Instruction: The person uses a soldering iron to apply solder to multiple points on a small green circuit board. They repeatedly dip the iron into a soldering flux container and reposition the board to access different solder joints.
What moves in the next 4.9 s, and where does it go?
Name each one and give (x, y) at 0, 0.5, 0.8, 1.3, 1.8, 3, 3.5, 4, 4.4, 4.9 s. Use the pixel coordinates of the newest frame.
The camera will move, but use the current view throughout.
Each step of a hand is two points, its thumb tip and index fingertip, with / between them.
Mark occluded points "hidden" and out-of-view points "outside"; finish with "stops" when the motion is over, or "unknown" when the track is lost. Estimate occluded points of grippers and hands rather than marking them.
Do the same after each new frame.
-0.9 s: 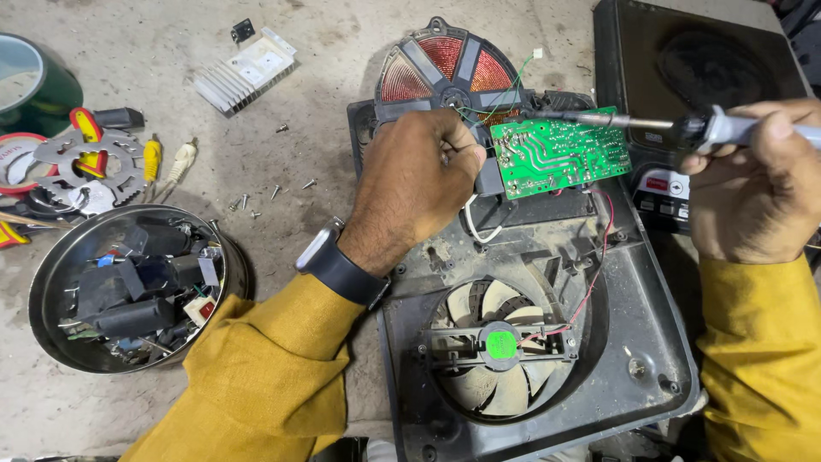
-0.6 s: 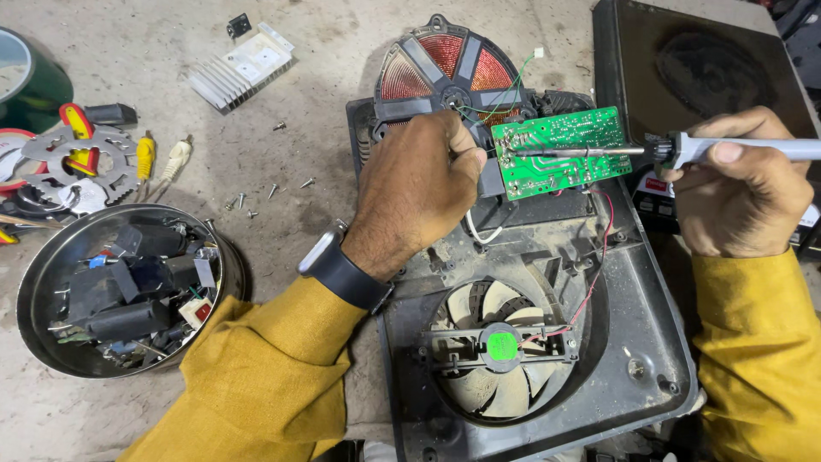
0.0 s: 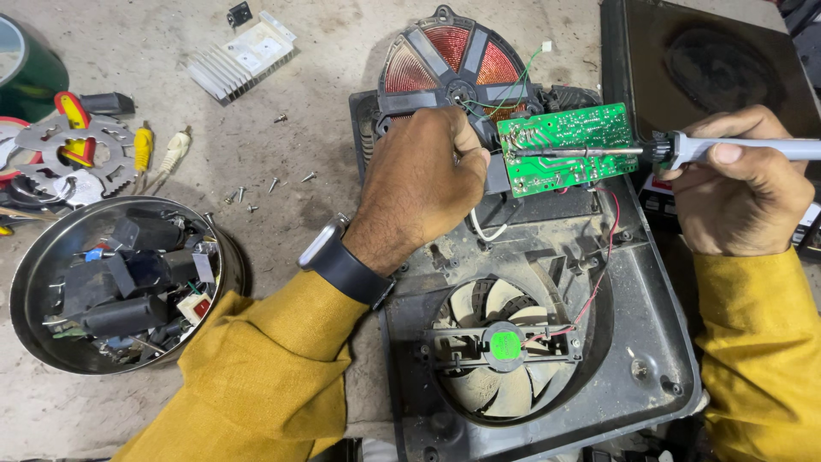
gray-handled soldering iron: (672, 150) (657, 124) (665, 103) (666, 109) (664, 113) (656, 166) (708, 156) (697, 183) (685, 184) (682, 175)
left hand: (482, 162)/(469, 170) (482, 159)/(469, 167) (480, 163)/(469, 169) (485, 169)/(472, 160) (490, 164)/(477, 161) (495, 135)/(481, 142) (501, 134)/(492, 138) stops
right hand: (727, 158)/(716, 164) (723, 119)/(698, 123) (734, 96)/(716, 103) (734, 95)/(722, 109) (731, 101)/(721, 114) (689, 199)/(678, 159) (739, 198)/(730, 158) (726, 209)/(736, 186) (731, 212)/(729, 184) (754, 181)/(725, 175)

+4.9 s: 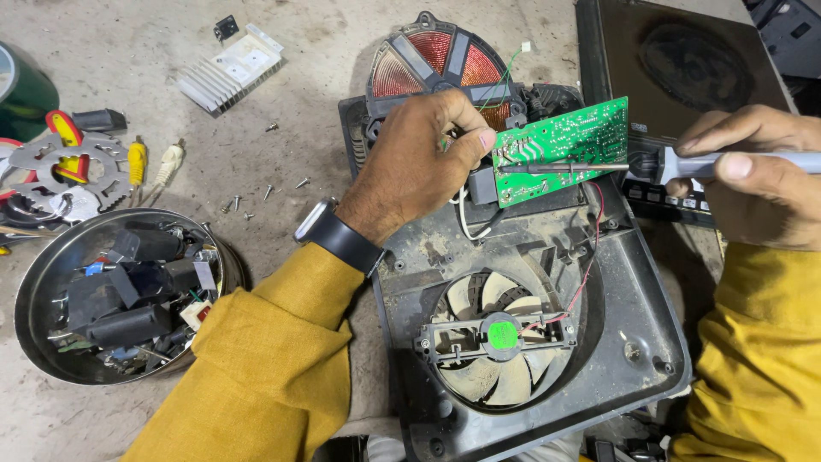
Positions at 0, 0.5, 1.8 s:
gray-handled soldering iron: (662, 164) (657, 157) (565, 184)
small green circuit board: (562, 151) (560, 150) (510, 135)
left hand: (486, 137)/(480, 139) (488, 138)/(481, 141) (426, 126)/(423, 127)
right hand: (729, 166)/(703, 162) (713, 150)/(689, 154) (598, 188)/(589, 185)

